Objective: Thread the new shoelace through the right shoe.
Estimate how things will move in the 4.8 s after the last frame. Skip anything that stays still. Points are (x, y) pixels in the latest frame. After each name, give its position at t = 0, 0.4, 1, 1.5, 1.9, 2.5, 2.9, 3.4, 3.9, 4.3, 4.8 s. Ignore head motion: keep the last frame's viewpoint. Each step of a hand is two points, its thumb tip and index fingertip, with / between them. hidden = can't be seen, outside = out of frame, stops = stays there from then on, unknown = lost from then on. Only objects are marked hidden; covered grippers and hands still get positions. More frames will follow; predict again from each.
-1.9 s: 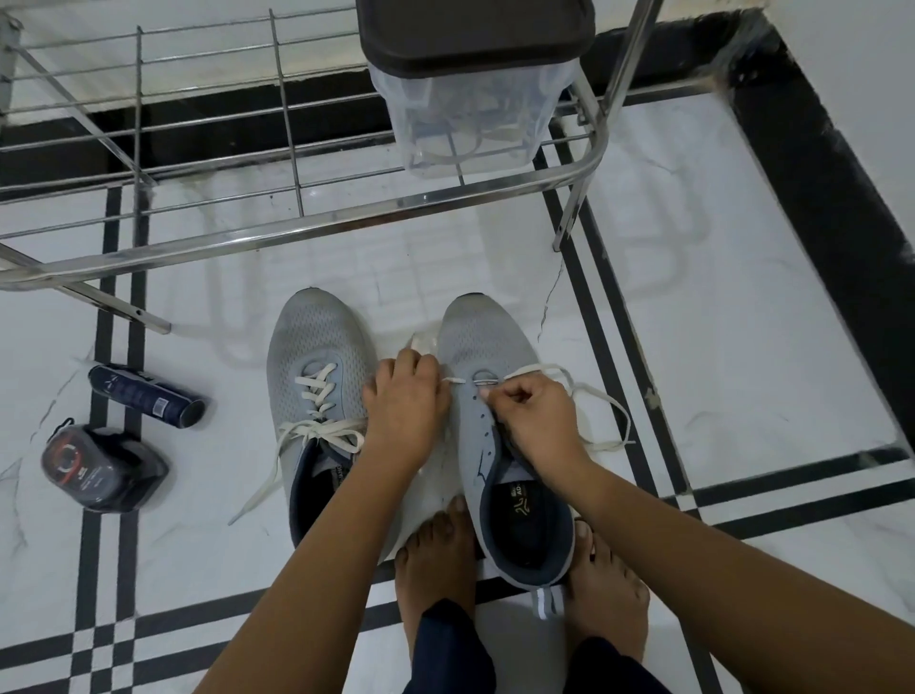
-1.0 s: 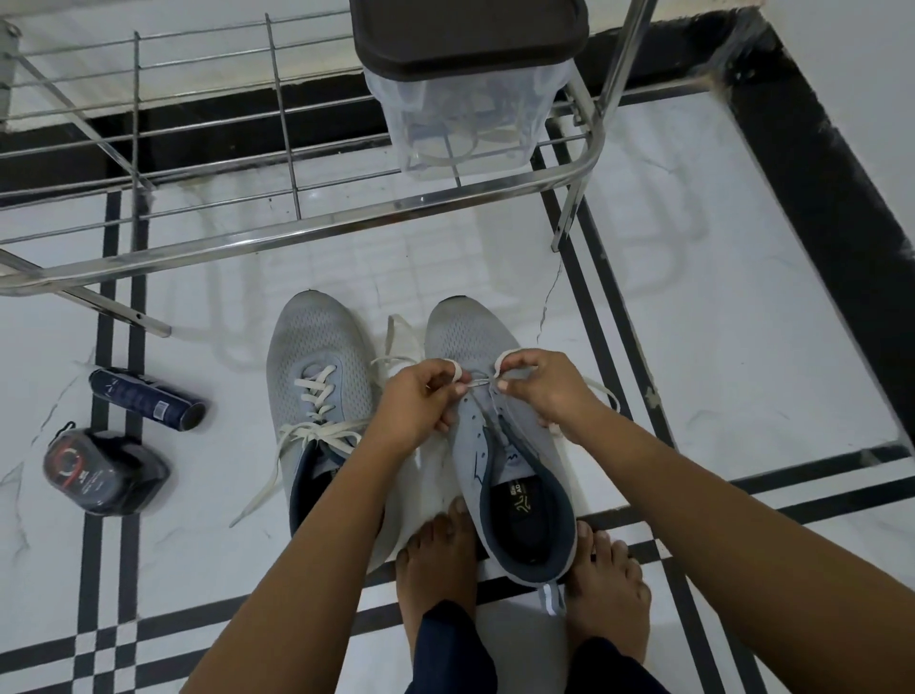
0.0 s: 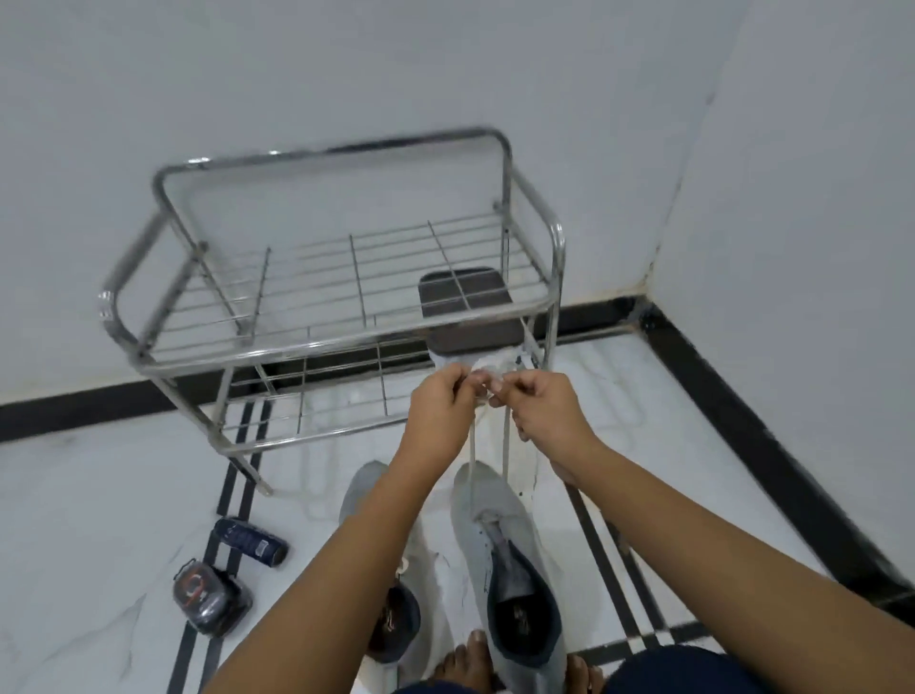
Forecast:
grey mesh sneaker: (508, 572) (508, 572) (508, 572) (508, 572) (508, 572) (508, 572) (508, 572) (508, 572) (508, 572) (493, 549) (479, 541)
white flat shoelace: (486, 422) (495, 360) (503, 341) (487, 323) (492, 324) (492, 327) (492, 327) (493, 331) (447, 501) (448, 504) (453, 513)
left hand: (475, 367)/(486, 384) (467, 222)/(491, 251) (468, 172)/(486, 175) (481, 152)/(480, 144) (491, 151)/(491, 141) (491, 145)/(489, 138) (491, 147)/(492, 136) (487, 167)/(487, 163) (442, 410)/(440, 412) (501, 549)/(486, 542) (489, 540)/(486, 537)
right hand: (493, 378)/(484, 393) (500, 234)/(487, 250) (496, 174)/(480, 191) (486, 157)/(480, 150) (495, 146)/(489, 135) (493, 146)/(486, 135) (495, 147)/(489, 134) (503, 166)/(494, 163) (494, 415)/(495, 419) (500, 518)/(497, 520) (490, 524)/(488, 529)

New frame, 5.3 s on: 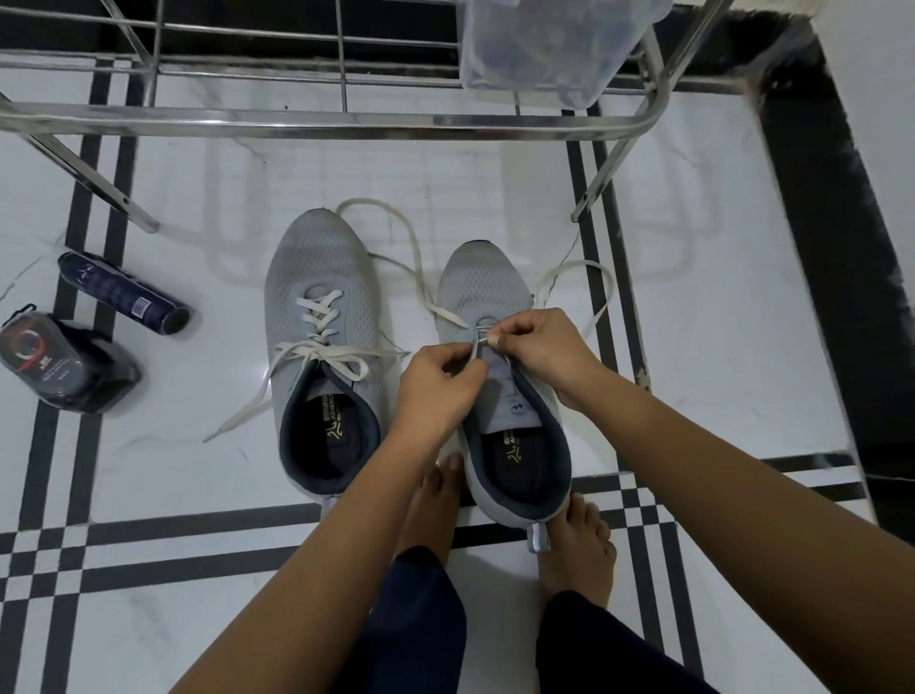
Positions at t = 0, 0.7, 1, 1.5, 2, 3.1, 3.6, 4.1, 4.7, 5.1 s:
white flat shoelace: (443, 313) (460, 336) (468, 329) (474, 338) (462, 351) (486, 347) (500, 352) (507, 326) stops
left hand: (483, 359)/(497, 353) (390, 299)/(393, 300) (473, 340)/(466, 341) (482, 353)/(473, 353) (445, 328)/(440, 340) (497, 359)/(491, 361) (497, 321)/(494, 317) (473, 297)/(471, 313) (451, 304)/(438, 292) (449, 288)/(448, 301)
right hand: (489, 338)/(484, 336) (488, 361)/(490, 361) (486, 361)/(486, 358) (486, 360)/(489, 360) (488, 365)/(493, 368) (475, 335)/(489, 344) (509, 329)/(510, 336) (555, 338)/(556, 346) stops

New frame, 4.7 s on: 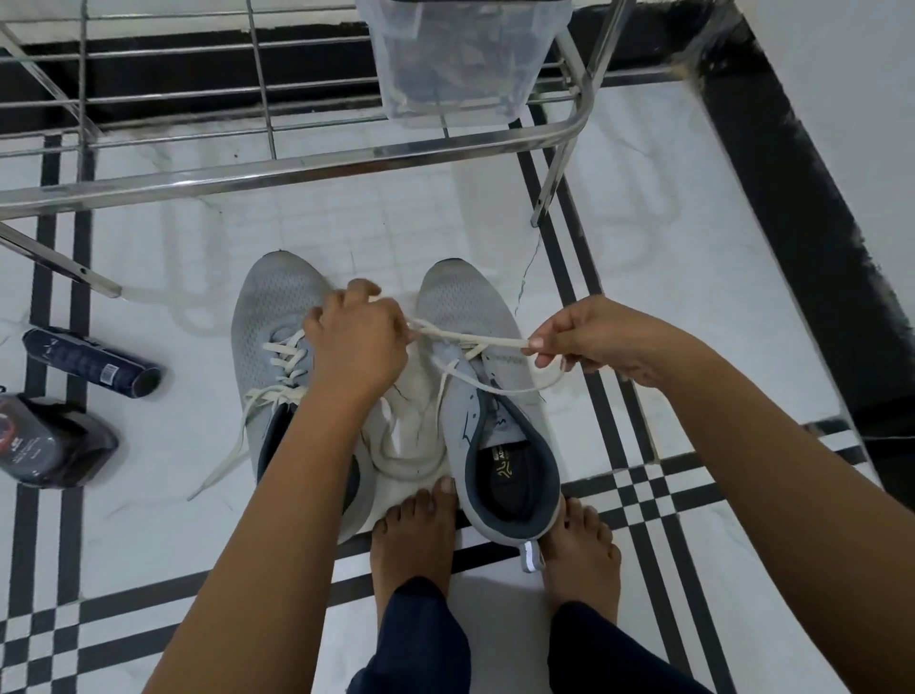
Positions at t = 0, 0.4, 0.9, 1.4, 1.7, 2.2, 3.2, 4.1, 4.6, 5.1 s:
white flat shoelace: (475, 341) (472, 336) (472, 347) (480, 348) (479, 347) (490, 351) (458, 359) (474, 363) (478, 363) (470, 357)
left hand: (417, 326)/(404, 316) (412, 311)/(415, 323) (437, 346)/(436, 344) (478, 342)/(475, 346) (473, 348)/(477, 354) (485, 346)/(483, 347) (508, 417)/(506, 419) (506, 416)/(506, 420) (511, 416)/(504, 422) (461, 360)/(445, 377)
right hand: (527, 345)/(526, 353) (523, 343)/(518, 353) (512, 347)/(503, 356) (484, 375)/(499, 372) (493, 363)/(498, 368) (501, 360)/(503, 358) (496, 357)/(503, 369) (507, 362)/(530, 358) (521, 377)/(518, 382) (484, 357)/(484, 372)

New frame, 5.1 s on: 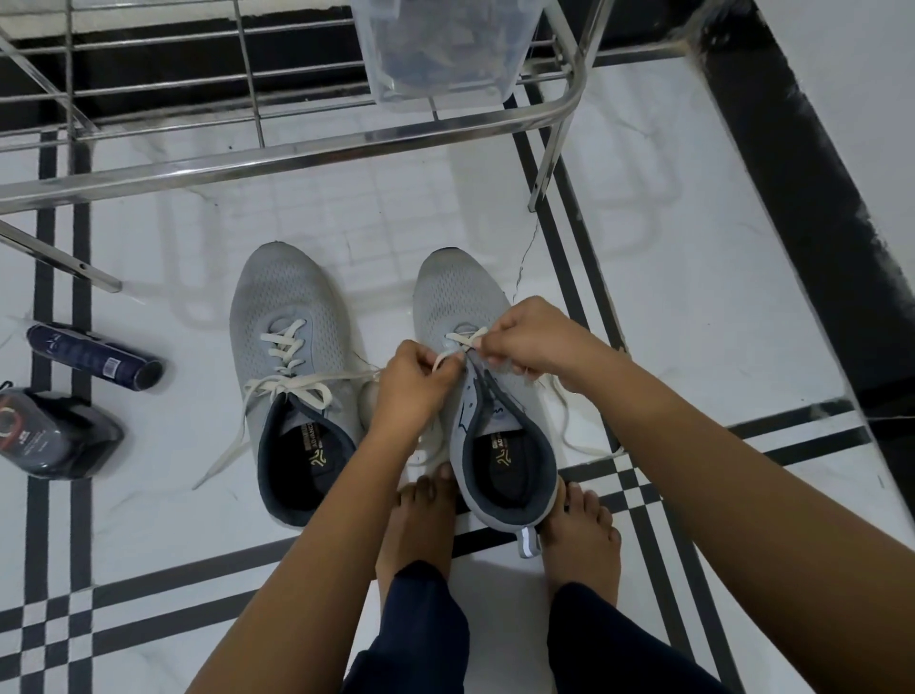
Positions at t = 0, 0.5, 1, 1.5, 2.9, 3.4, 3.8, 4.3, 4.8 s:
white flat shoelace: (466, 343) (485, 366) (520, 366) (512, 360) (490, 340) (490, 342) (483, 344) (484, 337) (495, 343)
left hand: (458, 347)/(442, 364) (480, 337)/(478, 331) (509, 336)/(508, 339) (503, 330)/(499, 323) (478, 336)/(475, 359) (470, 342)/(464, 320) (466, 338)/(471, 355) (479, 331)/(479, 335) (482, 345)/(479, 353)
right hand: (480, 343)/(480, 358) (489, 355)/(492, 363) (523, 350)/(520, 373) (512, 345)/(518, 366) (488, 355)/(484, 354) (506, 345)/(500, 367) (485, 353)/(479, 347) (480, 342)/(486, 360) (522, 357)/(516, 361)

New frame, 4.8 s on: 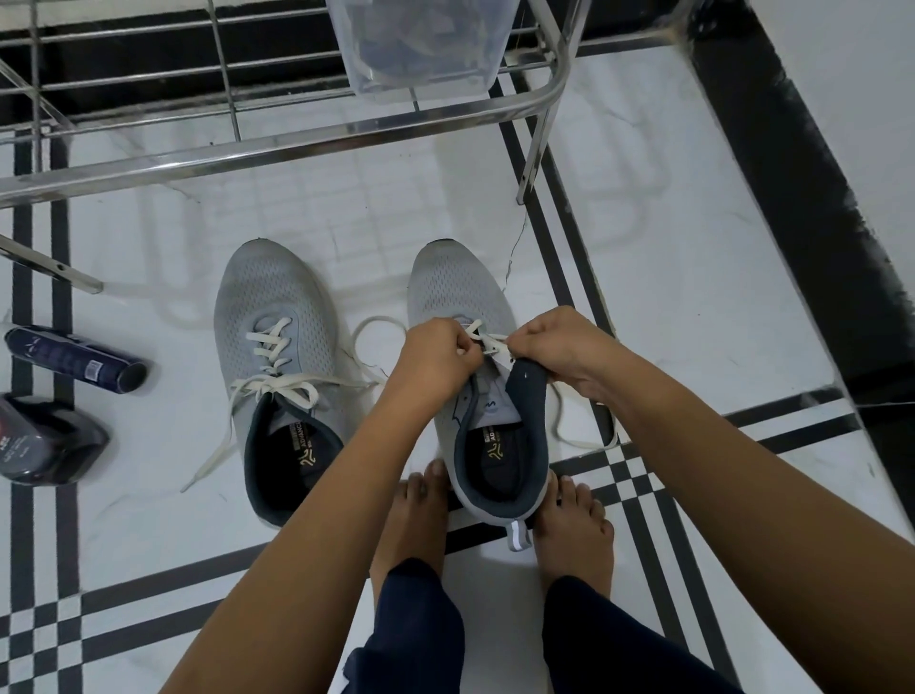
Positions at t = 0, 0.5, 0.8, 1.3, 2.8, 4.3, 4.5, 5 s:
left hand: (471, 340)/(469, 348) (468, 340)/(458, 345) (473, 341)/(462, 341) (494, 332)/(488, 327) (501, 402)/(506, 405) (478, 310)/(473, 346) (432, 304)/(430, 344) (471, 327)/(466, 353)
right hand: (512, 352)/(505, 355) (511, 351)/(512, 355) (511, 353)/(509, 352) (498, 350)/(500, 351) (493, 346)/(516, 357) (471, 341)/(466, 336) (527, 334)/(526, 328) (479, 363)/(470, 331)

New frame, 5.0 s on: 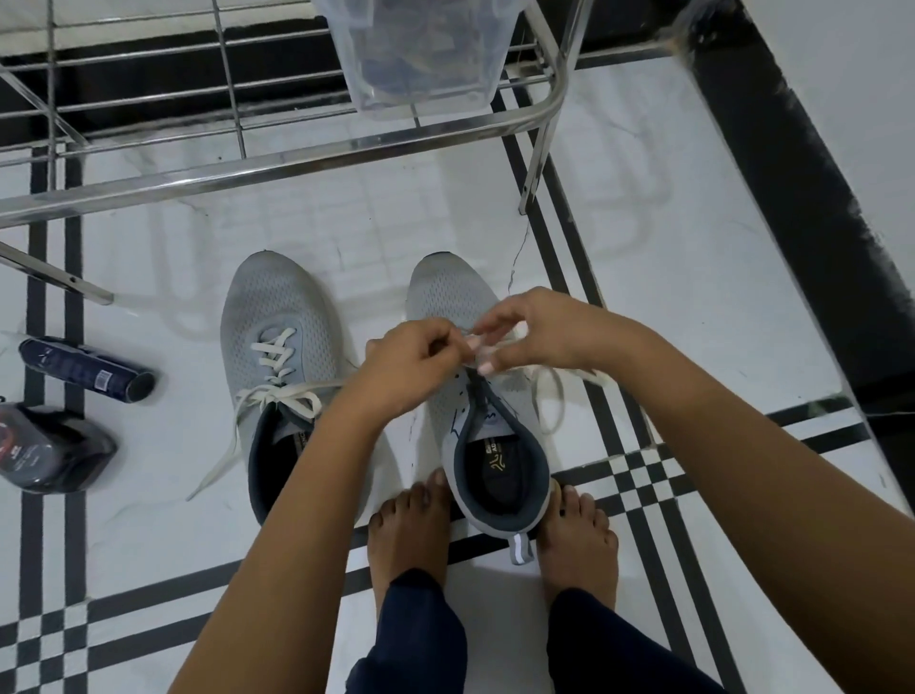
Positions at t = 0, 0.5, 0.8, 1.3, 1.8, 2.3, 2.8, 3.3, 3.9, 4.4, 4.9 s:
white flat shoelace: (483, 348) (463, 347) (465, 352) (455, 357) (458, 351) (456, 355) (464, 350) (457, 359) (473, 354) (494, 351) (480, 381)
left hand: (473, 337)/(468, 363) (461, 339)/(452, 358) (479, 408)/(456, 373) (435, 393)/(450, 383) (445, 374)/(441, 369) (371, 342)/(375, 343) (359, 340)/(364, 345) (355, 320)/(362, 342) (429, 355)/(424, 346) (501, 364)/(504, 374) (481, 354)/(471, 367)
right hand: (481, 373)/(472, 341) (466, 363)/(455, 351) (473, 360)/(475, 356) (467, 369)/(470, 373) (451, 363)/(457, 372) (464, 374)/(468, 380) (466, 372)/(471, 381) (464, 373)/(470, 380) (514, 373)/(521, 365) (491, 331)/(491, 320) (471, 364)/(469, 370)

